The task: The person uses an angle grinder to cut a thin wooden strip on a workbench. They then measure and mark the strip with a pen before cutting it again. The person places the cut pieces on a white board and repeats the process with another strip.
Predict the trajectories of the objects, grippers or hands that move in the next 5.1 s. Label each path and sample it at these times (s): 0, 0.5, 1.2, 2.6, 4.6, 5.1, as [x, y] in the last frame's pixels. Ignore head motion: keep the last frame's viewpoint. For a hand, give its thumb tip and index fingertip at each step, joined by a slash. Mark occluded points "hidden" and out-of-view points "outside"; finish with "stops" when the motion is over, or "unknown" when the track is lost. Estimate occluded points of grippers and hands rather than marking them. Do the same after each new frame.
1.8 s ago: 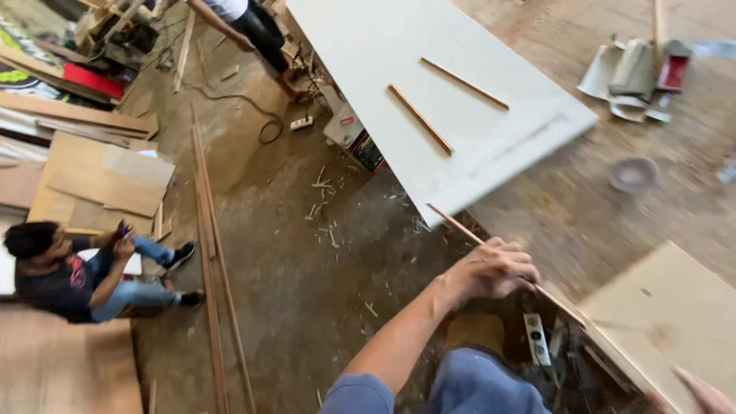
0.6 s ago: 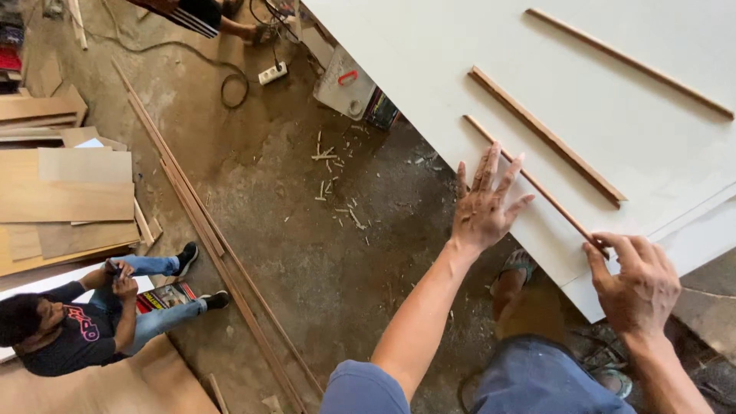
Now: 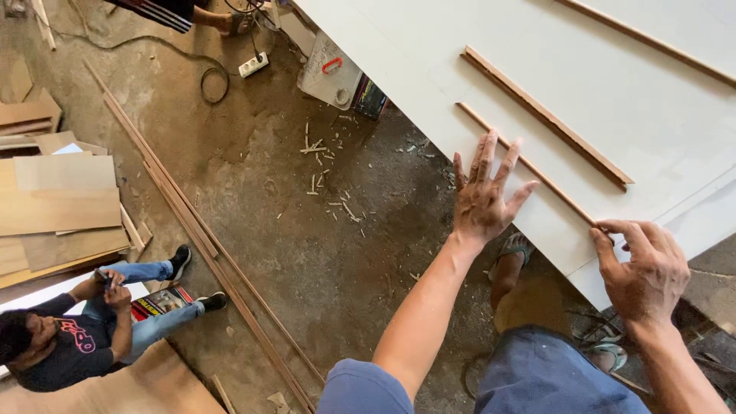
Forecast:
short thin wooden strip: [528, 166] [535, 169] [537, 171] [534, 171] hidden [568, 135]
left hand: [535, 187]/[519, 143] [539, 186]/[521, 141] [544, 184]/[526, 141] [539, 186]/[520, 143] outside outside
right hand: [599, 229]/[602, 227] [621, 230]/[617, 228] [630, 249]/[622, 242] [616, 246]/[616, 245] unknown

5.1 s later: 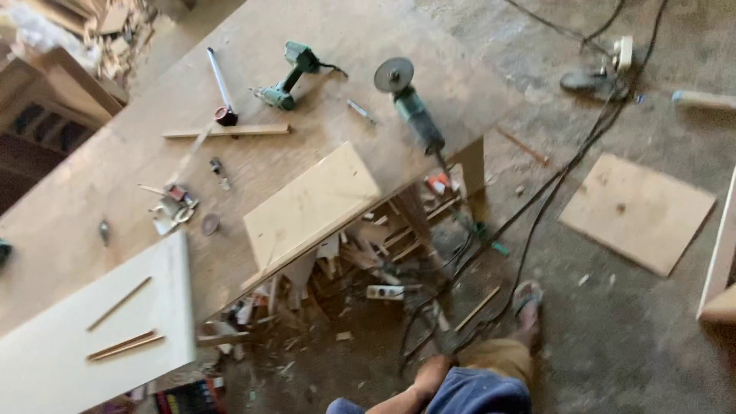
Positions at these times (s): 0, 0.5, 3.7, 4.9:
long thin wooden strip: [520, 144] [520, 144] [446, 394] [215, 319]
left hand: [456, 372]/[458, 375] [540, 77]/[531, 50] outside [172, 331]/[184, 332]

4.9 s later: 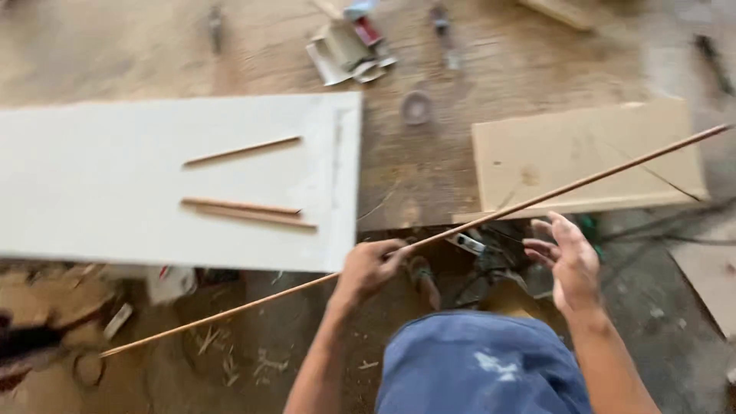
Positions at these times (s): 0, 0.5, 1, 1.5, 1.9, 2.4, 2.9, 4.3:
long thin wooden strip: [420, 244] [355, 243] [381, 211] [429, 192] [447, 192] [466, 204] [456, 206] [443, 203]
left hand: [410, 253]/[411, 256] [366, 244]/[368, 246] [393, 216]/[393, 218] [428, 202]/[423, 205] [429, 204]/[417, 208] [453, 211]/[441, 204] [486, 204]/[482, 205] [489, 204]/[488, 203]
right hand: [556, 226]/[549, 216] [552, 213]/[542, 215] [571, 196]/[560, 202] [661, 180]/[660, 174] [687, 174]/[686, 173] [680, 186]/[681, 188] [678, 187]/[679, 188] [701, 74]/[724, 66]

